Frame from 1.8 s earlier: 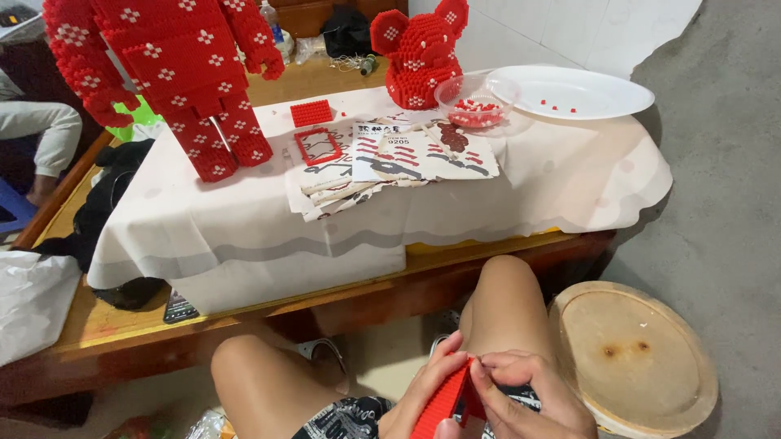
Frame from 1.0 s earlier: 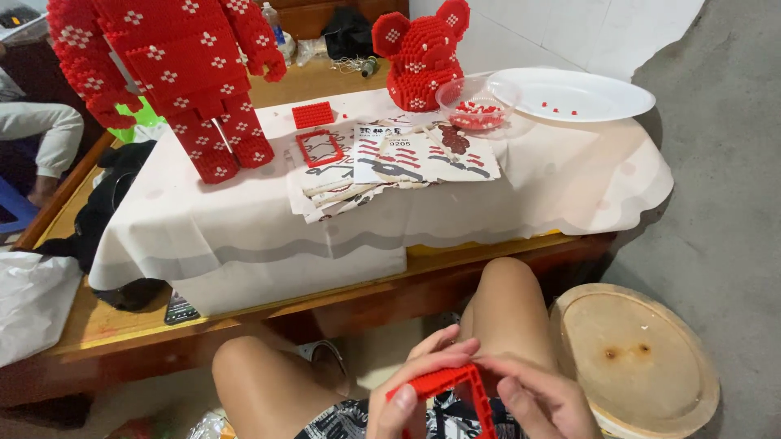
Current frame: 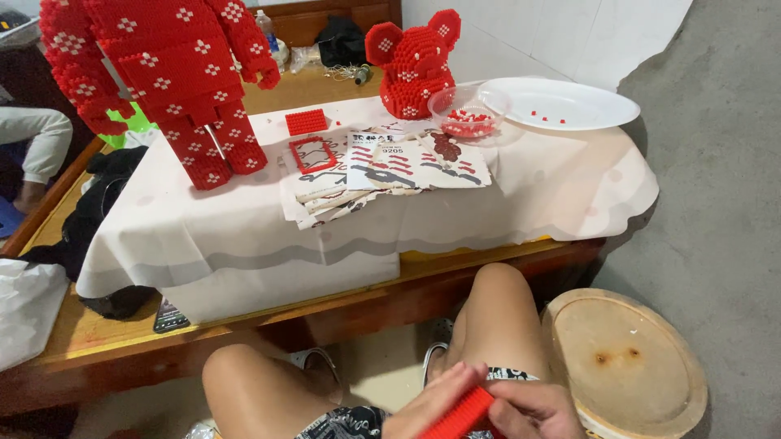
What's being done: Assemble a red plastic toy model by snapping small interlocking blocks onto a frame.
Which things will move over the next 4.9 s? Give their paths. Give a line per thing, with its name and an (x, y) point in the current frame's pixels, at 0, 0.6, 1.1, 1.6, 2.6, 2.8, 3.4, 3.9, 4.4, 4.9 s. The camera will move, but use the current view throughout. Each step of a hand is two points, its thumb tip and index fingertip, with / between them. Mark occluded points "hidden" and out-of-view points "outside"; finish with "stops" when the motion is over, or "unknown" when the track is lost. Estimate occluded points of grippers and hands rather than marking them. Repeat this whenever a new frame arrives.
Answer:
red square block frame with white strip: (464, 418) (457, 397) (425, 394) (456, 405) (470, 400) (470, 401) (470, 399) (478, 407) (486, 415) (486, 408)
left hand: (451, 430)/(469, 373) (426, 356)/(458, 332) (366, 380)/(385, 333) (456, 390)/(453, 358) (478, 382)/(472, 385) (486, 387)/(470, 386) (489, 384)/(472, 384) (470, 402)/(472, 377) (477, 403)/(468, 360) (491, 433)/(498, 392)
right hand: (492, 402)/(464, 405) (482, 377)/(451, 382) (474, 409)/(444, 362) (498, 412)/(477, 367) (502, 414)/(475, 371) (503, 417)/(480, 371) (504, 415)/(477, 371) (522, 403)/(486, 367) (533, 421)/(504, 376) (534, 415)/(505, 371)

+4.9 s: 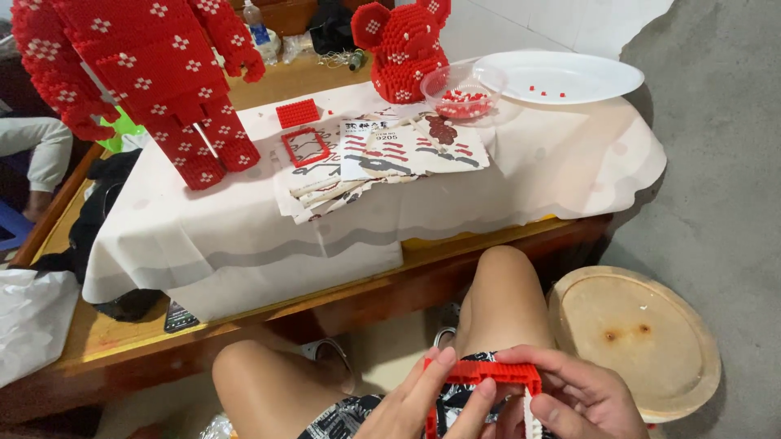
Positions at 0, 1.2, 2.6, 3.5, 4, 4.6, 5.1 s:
red square block frame with white strip: (483, 396) (482, 392) (475, 322) (471, 390) (476, 391) (477, 365) (432, 321)
left hand: (489, 421)/(494, 381) (518, 416)/(519, 374) (439, 375)/(410, 304) (437, 372)/(445, 347) (455, 364)/(452, 353) (421, 346)/(438, 315) (384, 307)/(402, 274)
right hand: (533, 401)/(503, 358) (530, 396)/(501, 352) (489, 372)/(508, 324) unknown

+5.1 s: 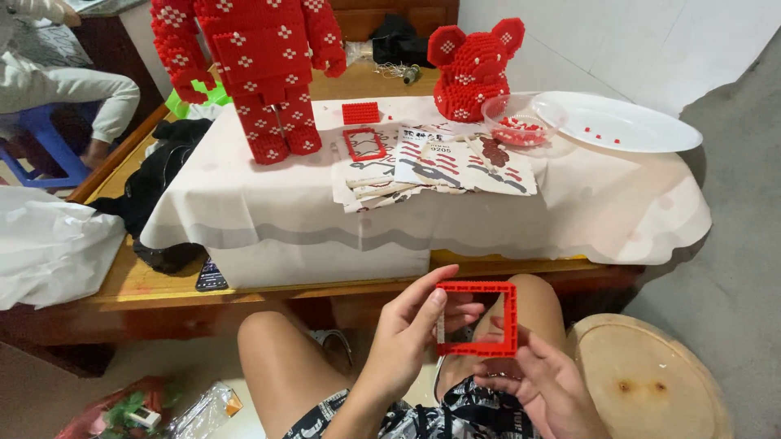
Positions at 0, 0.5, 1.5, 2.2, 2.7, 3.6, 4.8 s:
red square block frame with white strip: (476, 318) (500, 311) (509, 312) (512, 315) (514, 315) stops
left hand: (442, 292)/(458, 269) (463, 342)/(472, 299) (465, 343)/(478, 304) (462, 342)/(481, 303) (470, 350)/(483, 305) (474, 351)/(483, 305) (473, 352)/(487, 311)
right hand: (519, 348)/(495, 318) (541, 345)/(521, 317) (534, 360)/(560, 297) (538, 363)/(566, 308) (541, 365)/(568, 310) (541, 369)/(569, 314) (538, 375)/(569, 318)

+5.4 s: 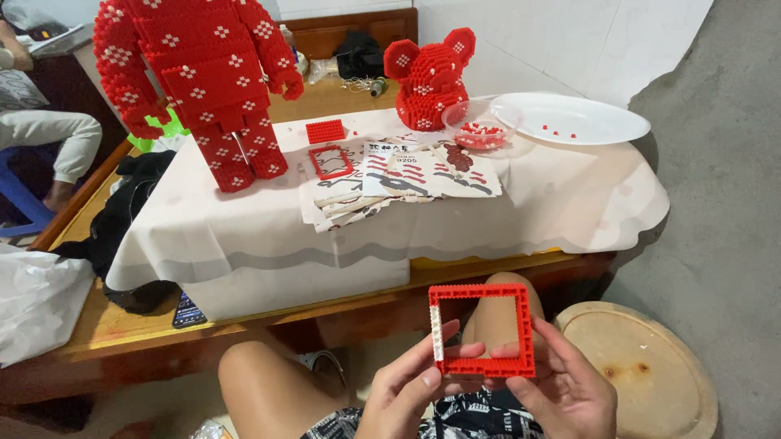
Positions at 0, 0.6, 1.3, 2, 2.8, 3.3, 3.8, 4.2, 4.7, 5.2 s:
right hand: (509, 378)/(533, 319) (512, 380)/(532, 319) (512, 378)/(531, 319) (511, 379)/(533, 318) (503, 382)/(534, 317) (503, 387)/(541, 311) (504, 395)/(537, 310) (503, 395)/(537, 311) (510, 389)/(537, 320) (510, 389)/(536, 323)

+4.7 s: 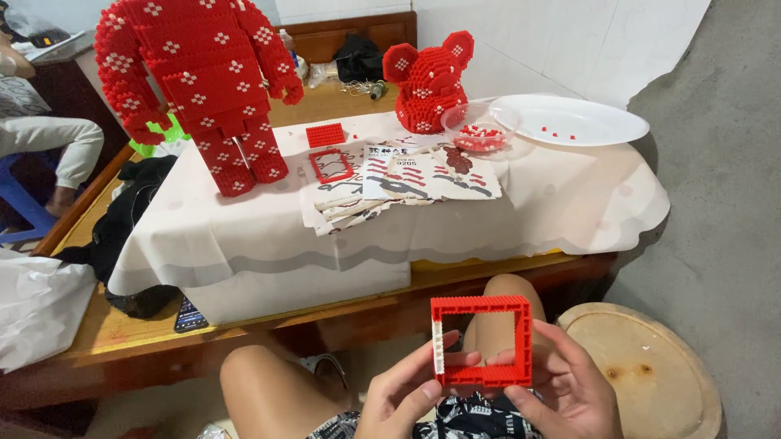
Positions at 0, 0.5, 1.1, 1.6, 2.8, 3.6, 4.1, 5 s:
left hand: (442, 381)/(455, 334) (443, 378)/(456, 333) (422, 333)/(440, 318) (425, 336)/(441, 320) (430, 351)/(440, 318) (437, 360)/(437, 315) stops
right hand: (509, 392)/(536, 322) (510, 391)/(535, 325) (503, 396)/(525, 330) (503, 398)/(525, 331) (504, 399)/(527, 330) (505, 400)/(533, 330) (507, 399)/(531, 344) (510, 398)/(533, 360)

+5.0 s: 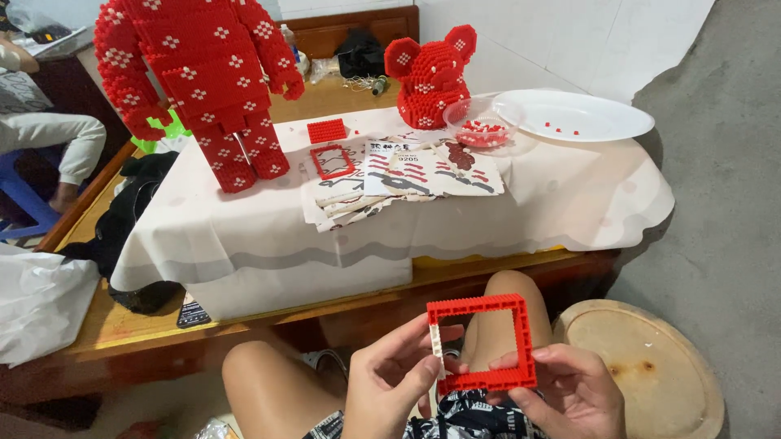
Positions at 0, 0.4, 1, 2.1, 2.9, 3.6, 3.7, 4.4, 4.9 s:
left hand: (439, 357)/(440, 310) (441, 357)/(438, 309) (444, 361)/(439, 306) (445, 362)/(438, 306) (449, 368)/(437, 306) (448, 366)/(436, 304) (447, 366)/(436, 302) (448, 372)/(435, 301) (448, 372)/(436, 302)
right hand: (512, 396)/(536, 358) (514, 396)/(535, 359) (515, 394)/(537, 357) (517, 392)/(541, 364) (519, 390)/(542, 365) (519, 388)/(543, 366) (517, 388)/(544, 365) (519, 386)/(542, 371) (520, 388)/(542, 372)

